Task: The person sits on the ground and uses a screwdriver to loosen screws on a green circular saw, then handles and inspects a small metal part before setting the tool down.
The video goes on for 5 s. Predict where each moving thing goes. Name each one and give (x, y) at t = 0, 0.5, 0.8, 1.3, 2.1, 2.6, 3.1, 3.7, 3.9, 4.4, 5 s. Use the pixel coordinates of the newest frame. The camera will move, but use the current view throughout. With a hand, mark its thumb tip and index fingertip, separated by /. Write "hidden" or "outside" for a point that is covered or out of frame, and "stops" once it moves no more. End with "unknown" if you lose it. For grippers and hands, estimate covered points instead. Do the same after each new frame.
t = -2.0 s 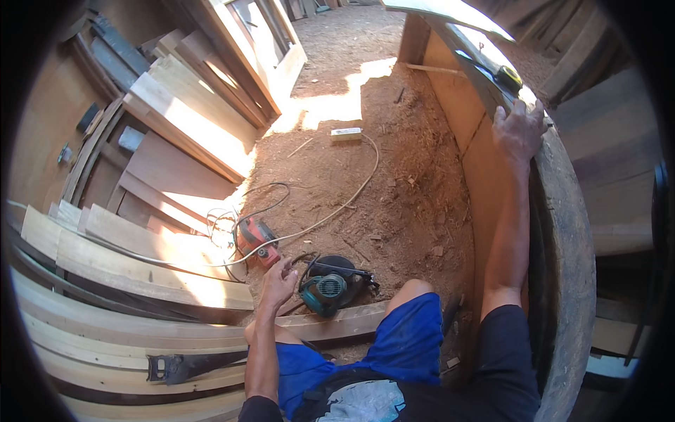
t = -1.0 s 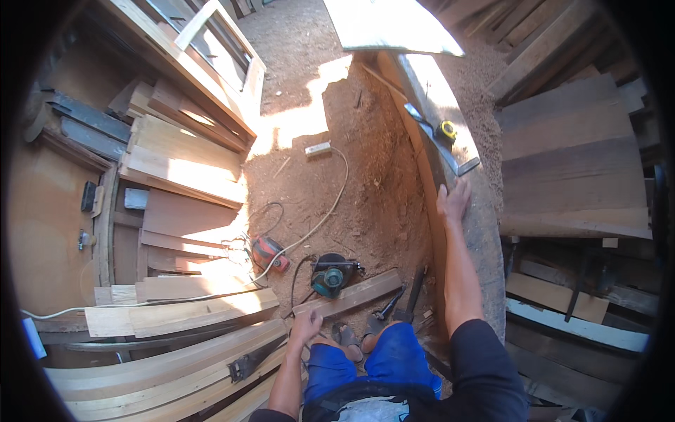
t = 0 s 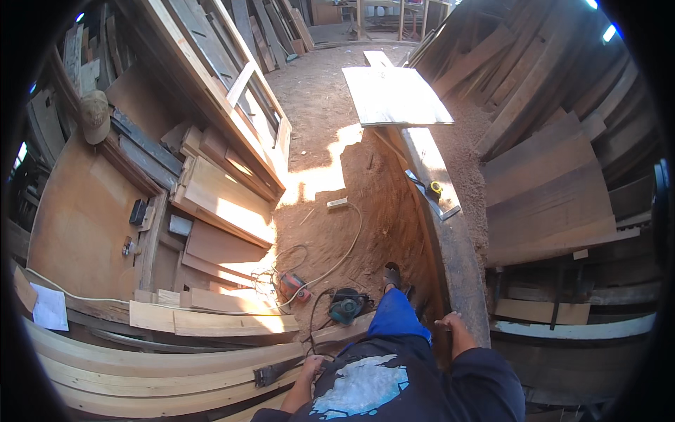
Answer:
small screwdriver with translucent handle: hidden hidden hidden hidden hidden (270, 369) (348, 334) hidden hidden hidden (395, 398)
left hand: (322, 356)/(326, 359) (320, 330)/(323, 334) (344, 295)/(344, 297) (355, 336)/(356, 338) (338, 377)/(342, 376) (380, 410)/(384, 408) (371, 406)/(377, 404) outside/(373, 421) outside outside outside
right hand: (434, 323)/(454, 313) (415, 179)/(421, 177) (413, 165)/(423, 164) (409, 157)/(412, 154) (326, 295)/(325, 295) (288, 356)/(287, 357) (325, 335)/(331, 330) (314, 358)/(310, 351) (329, 377)/(333, 371) (361, 409)/(366, 402) (387, 389)/(392, 389)

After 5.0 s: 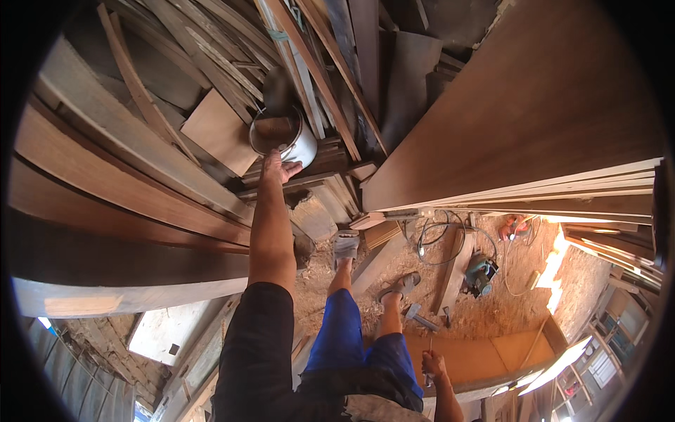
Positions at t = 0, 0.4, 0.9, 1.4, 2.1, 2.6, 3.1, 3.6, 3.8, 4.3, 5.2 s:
white plastic bucket: (283, 137) (281, 154) (319, 222) (417, 325) (452, 414) (439, 415) stops
wooden mallet: hidden (314, 216) (314, 216) (314, 216) (314, 216) (314, 216) (448, 414) outside outside outside (446, 404)
flat rectangular wooden block: (273, 129) (273, 129) (273, 129) (273, 129) (273, 129) (273, 129) (273, 129) (273, 129) outside outside (443, 401)
small screwdriver with translucent handle: (428, 375) (432, 360) hidden hidden outside (400, 418) (393, 397) (409, 420) stops
left hand: (277, 147)/(282, 151) (274, 174)/(282, 170) (303, 252)/(293, 237) (387, 335)/(397, 313) (458, 404)/(468, 397) (447, 410)/(464, 394) (437, 414)/(443, 418) outside (446, 421)/outside outside (446, 407)/(447, 393)
right hand: (424, 352)/(423, 356) (428, 336)/(425, 341) (407, 312)/(407, 303) (433, 345)/(425, 342) (430, 420)/(435, 418) (407, 411)/(405, 408) (399, 390)/(396, 389) (401, 418)/(393, 415) outside outside (440, 420)/(439, 414)

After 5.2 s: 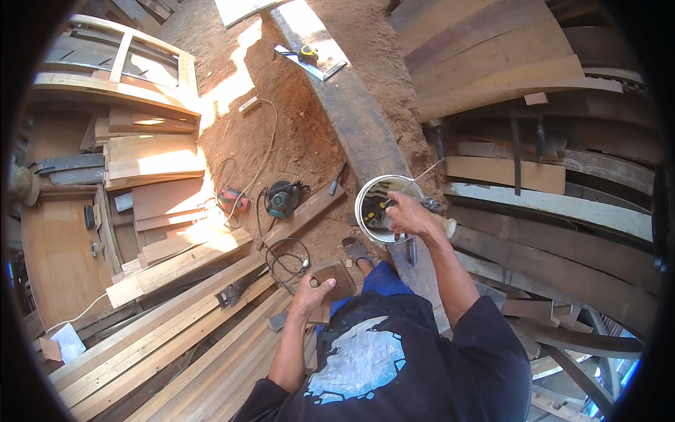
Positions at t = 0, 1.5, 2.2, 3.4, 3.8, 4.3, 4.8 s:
wooden mallet: (319, 309) hidden (319, 308) (333, 301) (347, 297) stops
flat rectangular wooden block: (335, 282) hidden (339, 296) (354, 282) (365, 274) stops
long screwdriver with black and yellow handle: (406, 187) (369, 248) (304, 245) (315, 228) (321, 227) (322, 228) (327, 221)
large chisel with wooden handle: (443, 225) (443, 225) (425, 224) (371, 239) (382, 251) stops
left hand: (335, 281)/(330, 273) (342, 288)/(342, 265) (331, 291)/(340, 273) (350, 275)/(351, 261) (361, 270)/(360, 256) (361, 271)/(360, 257) (366, 266)/(364, 253)
right hand: (391, 207)/(392, 198) (327, 267)/(316, 267) (427, 229)/(438, 209) (379, 260)/(392, 224) (414, 188)/(412, 183) (391, 225)/(402, 220) (381, 214)/(389, 212)

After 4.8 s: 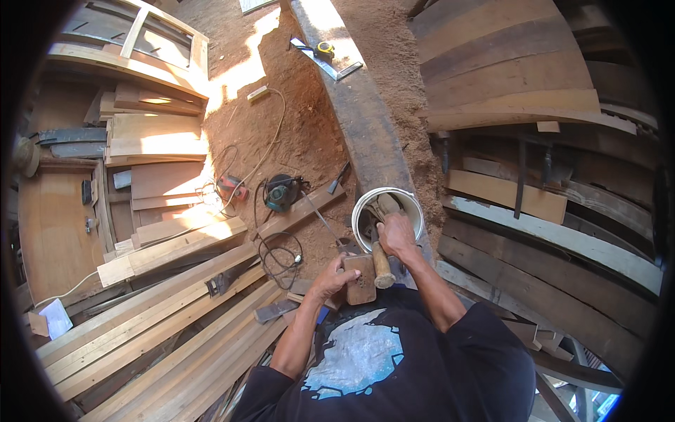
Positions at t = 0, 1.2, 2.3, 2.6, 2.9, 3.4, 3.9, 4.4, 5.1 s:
long screwdriver with black and yellow handle: (326, 224) (340, 225) (324, 236) (325, 236) (321, 238) (322, 238) (322, 236) (317, 233) (316, 224)
large chisel with wooden handle: (382, 265) (390, 267) (437, 208) stops
red-handled pliers: hidden hidden (395, 246) (393, 242) (399, 235) (409, 221) stops
right hand: (381, 223)/(388, 221) (398, 270)/(388, 238) (439, 237)/(451, 225) (396, 262)/(389, 245) (410, 242)/(402, 238) (413, 224)/(411, 216) (416, 250)/(414, 246) (405, 244)/(407, 240) (406, 238)/(407, 236)

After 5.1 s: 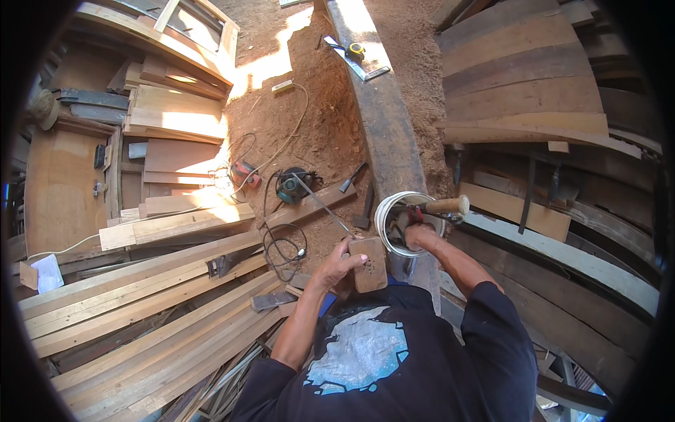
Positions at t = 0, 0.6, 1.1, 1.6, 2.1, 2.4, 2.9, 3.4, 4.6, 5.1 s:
white plastic bucket: (409, 224) (409, 224) (409, 224) (409, 224) (409, 224) (409, 224) (409, 224) (408, 203) (391, 151) (385, 160)
wooden mallet: (344, 285) (370, 275) (365, 269) (374, 275) (387, 220) (410, 208) (403, 218) (390, 143) stops
flat rectangular wooden block: (368, 264) (399, 245) (403, 227) hidden hidden hidden hidden hidden hidden hidden
long screwdriver with black and yellow handle: (329, 211) (392, 188) (387, 189) (408, 213) (436, 239) (437, 247) (436, 248) (426, 169) stops
left hand: (366, 258)/(366, 243) (402, 239)/(385, 227) (384, 224)/(384, 230) (408, 239)/(402, 242) (361, 199)/(366, 190) (401, 207)/(399, 199) (383, 224)/(381, 212) (389, 207)/(380, 185) (353, 163)/(345, 151) (349, 169)/(340, 160)
right hand: (412, 238)/(413, 238) (424, 230)/(425, 236) (432, 226)/(434, 230) (407, 227)/(402, 227) (419, 239)/(419, 238) (421, 249)/(417, 245) (428, 252)/(427, 243) (419, 227)/(418, 213) (408, 175)/(410, 166) (408, 179)/(409, 170)

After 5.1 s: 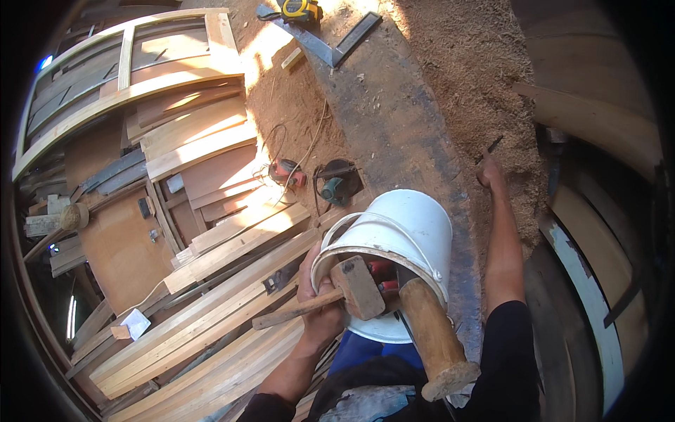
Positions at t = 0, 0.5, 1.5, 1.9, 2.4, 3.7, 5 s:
white plastic bucket: (385, 264) (392, 267) (388, 282) (386, 279) (372, 287) (393, 278) (327, 363)
thin dark metal tool: (491, 147) (500, 167) hidden hidden hidden hidden hidden
left hand: (328, 276)/(321, 250) (344, 268)/(337, 235) (388, 253)/(363, 219) (414, 274)/(370, 226) (348, 285)/(320, 249) (364, 311)/(362, 291) (348, 361)/(346, 352)
right hand: (483, 169)/(486, 150) (491, 177)/(492, 173) (421, 334)/(423, 320) (406, 299)/(412, 290) (325, 316)/(323, 301) (446, 275)/(439, 268) (317, 356)/(324, 352)

